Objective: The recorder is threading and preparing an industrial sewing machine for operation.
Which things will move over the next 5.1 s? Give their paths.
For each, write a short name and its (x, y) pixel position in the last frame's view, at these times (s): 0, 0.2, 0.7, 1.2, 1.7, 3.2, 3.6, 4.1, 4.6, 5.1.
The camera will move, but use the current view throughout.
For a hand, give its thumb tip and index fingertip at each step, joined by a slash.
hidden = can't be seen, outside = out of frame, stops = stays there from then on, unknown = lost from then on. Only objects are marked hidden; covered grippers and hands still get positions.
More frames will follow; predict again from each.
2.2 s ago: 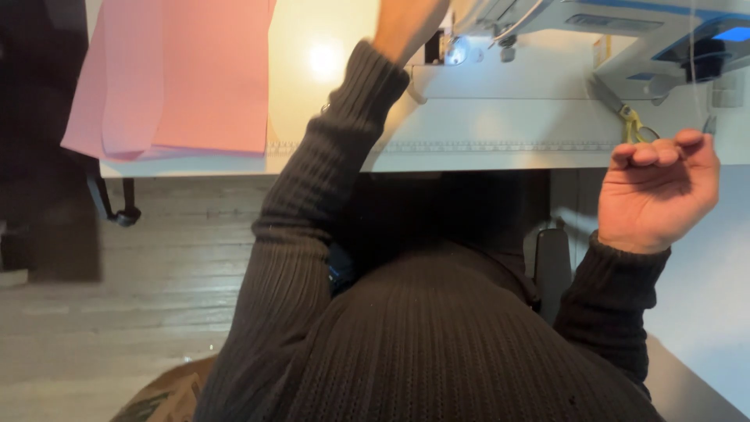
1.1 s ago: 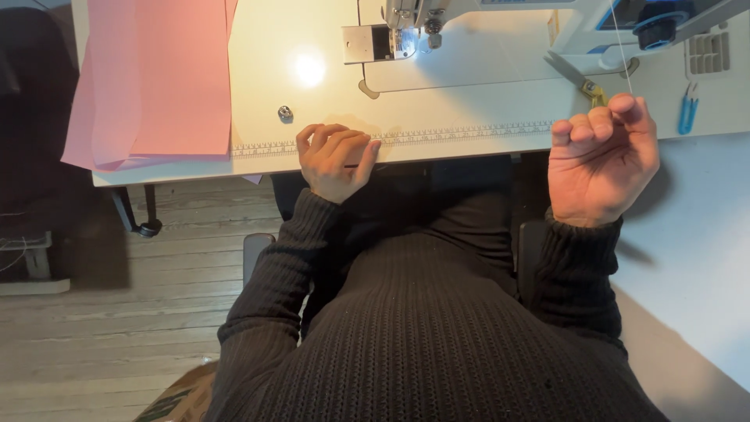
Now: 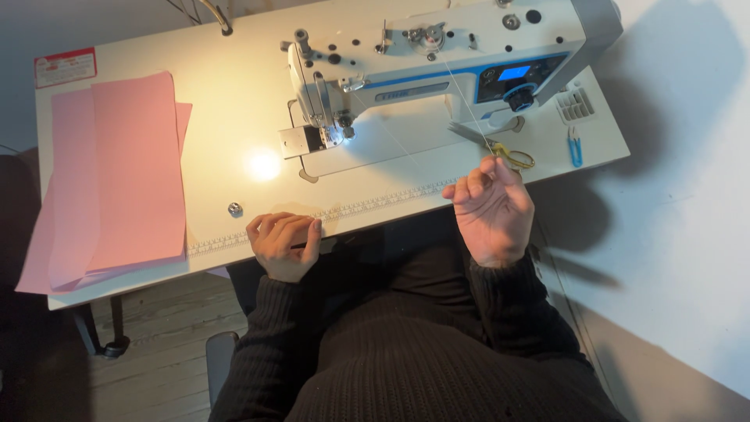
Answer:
left hand: (317, 219)/(311, 222) (317, 220)/(311, 223) (315, 223)/(310, 226) (315, 223)/(310, 227) (391, 186)/(391, 155) (457, 200)/(459, 186) (467, 253)/(463, 242) (360, 244)/(351, 238) (357, 240)/(337, 218) (354, 238)/(337, 218)
right hand: (503, 163)/(488, 168) (498, 161)/(482, 168) (491, 153)/(475, 159) (483, 151)/(468, 157) (478, 152)/(462, 161) (495, 148)/(472, 170) (523, 159)/(489, 186) (513, 154)/(483, 178) (505, 155)/(477, 176) (503, 154)/(477, 178)

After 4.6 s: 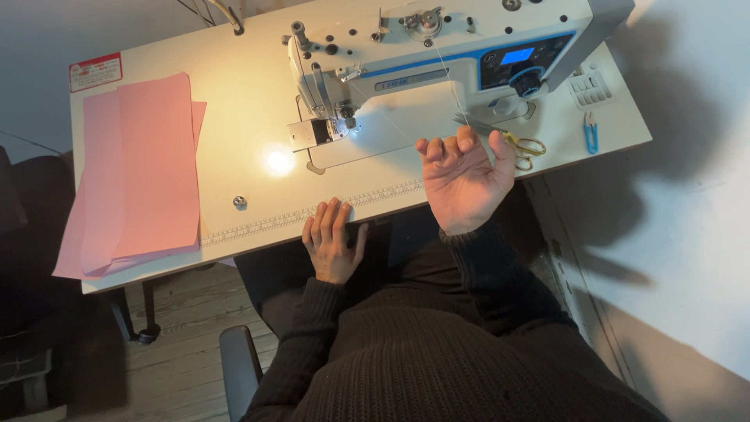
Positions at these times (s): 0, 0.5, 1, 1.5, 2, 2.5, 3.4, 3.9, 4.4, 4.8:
left hand: (363, 226)/(342, 204) (360, 224)/(342, 203) (360, 224)/(341, 204) (374, 212)/(354, 195) (413, 189)/(394, 154) (410, 185)/(389, 162) stops
right hand: (500, 134)/(470, 155) (498, 134)/(470, 157) (498, 132)/(470, 154) (488, 136)/(461, 157) (492, 142)/(465, 160) (494, 142)/(466, 164) (491, 141)/(463, 164) (489, 142)/(452, 134) (511, 157)/(477, 138) (522, 172)/(484, 177)

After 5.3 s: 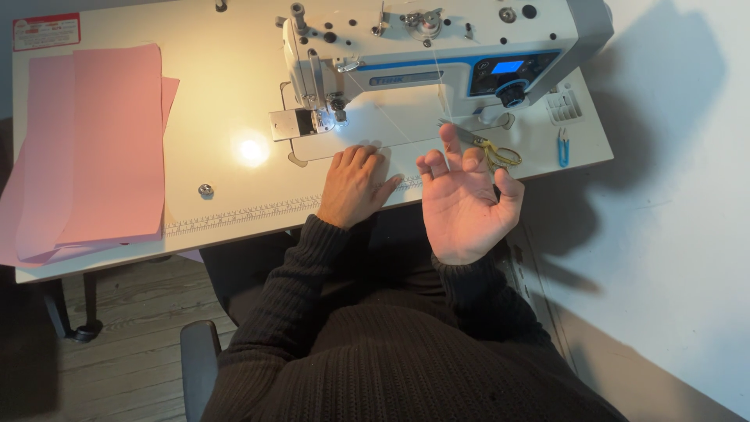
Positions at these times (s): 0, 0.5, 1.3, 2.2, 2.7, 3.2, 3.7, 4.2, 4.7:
gold-handled scissors: (485, 145) (485, 145) (391, 144) (468, 198) (489, 202) (496, 192) (526, 193) (554, 188) (546, 186)
white sewing thread: (445, 96) (458, 93) (448, 110) (446, 127) (468, 134) (474, 133) (497, 134) (514, 131) (508, 126)
left hand: (398, 180)/(378, 158) (500, 164)/(472, 148) (393, 180)/(388, 149) (451, 223)/(450, 192) (476, 220)/(484, 194) (479, 205)/(492, 185) (439, 227)/(437, 204) (400, 257)/(393, 265) (393, 241)/(380, 243)
right hand: (506, 172)/(473, 172) (509, 176)/(477, 177) (514, 186)/(480, 191) (510, 186)/(478, 177) (463, 217)/(448, 206) (464, 211)/(455, 195) (498, 206)/(484, 194) (521, 197)/(506, 188) (518, 199)/(504, 184)

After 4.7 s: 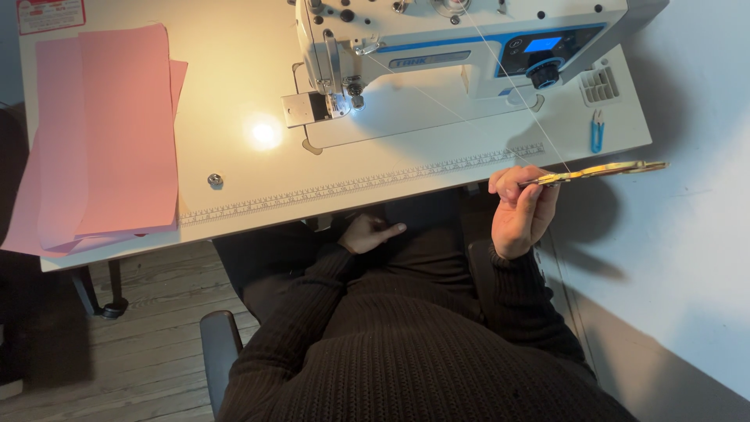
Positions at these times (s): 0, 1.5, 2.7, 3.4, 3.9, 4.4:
gold-handled scissors: (570, 176) (586, 204) (426, 163) (432, 130) stops
white sewing thread: (530, 111) (541, 132) (479, 185) (497, 231) (496, 233) (485, 218)
left hand: (402, 229)/(389, 231) (435, 249)/(424, 238) (489, 299)/(491, 279) (479, 293)/(498, 285) (487, 286)/(492, 273) (482, 260)/(476, 241)
right hand: (537, 189)/(522, 173) (561, 206)/(531, 195) (435, 172)/(443, 161) (496, 83)/(470, 86) (498, 92)/(469, 92) (500, 103)/(473, 102)

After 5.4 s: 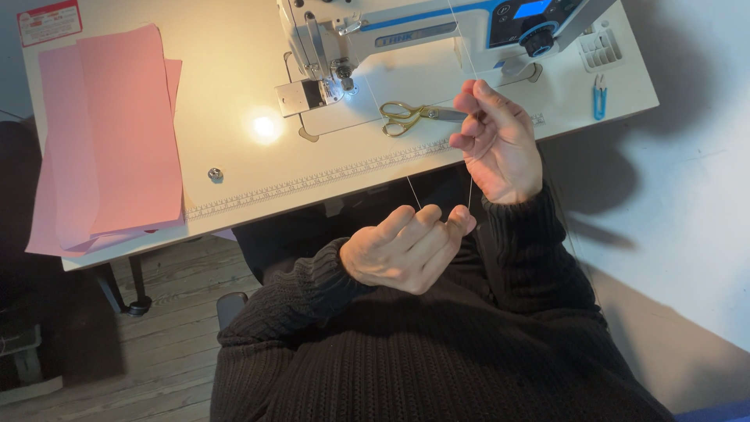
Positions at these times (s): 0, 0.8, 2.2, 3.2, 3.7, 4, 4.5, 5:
white sewing thread: (471, 188) (477, 187) (488, 79) (507, 109) (504, 104) (492, 95) stops
left hand: (459, 212)/(443, 210) (465, 209)/(447, 207) (486, 124)/(492, 100) (496, 186)/(518, 156) (485, 178)/(508, 146) (475, 168)/(492, 128) (476, 170)/(492, 138) (483, 168)/(496, 134)
right hand: (488, 88)/(471, 88) (490, 92)/(479, 100) (483, 9)/(492, 16) (503, 9)/(513, 21) outside/(518, 8) (512, 3)/(518, 13) (527, 4)/(531, 14) (505, 18)/(507, 26)

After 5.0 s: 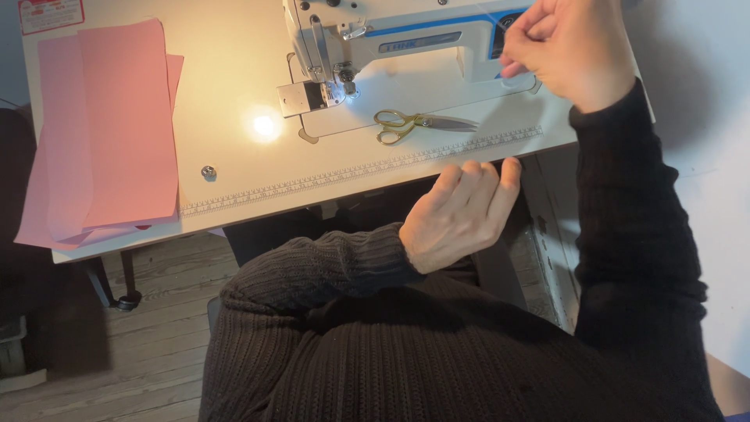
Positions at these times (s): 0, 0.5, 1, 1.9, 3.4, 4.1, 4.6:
gold-handled scissors: (420, 120) (420, 120) (420, 120) hidden (468, 136) (479, 137) (494, 145)
white sewing thread: (498, 115) hidden hidden (441, 80) (456, 63) (463, 69) (471, 76)
left hand: (487, 188)/(502, 154) (425, 107)/(406, 58) (409, 14)/(398, 2) (425, 131)/(422, 120) (437, 161)/(436, 140) (462, 154)/(459, 133) (471, 153)/(471, 136)
right hand: (515, 38)/(517, 45) (533, 49)/(523, 89) (512, 119)/(504, 122) (425, 137)/(428, 121) (469, 145)/(449, 135) (486, 154)/(466, 144) (494, 166)/(478, 144)

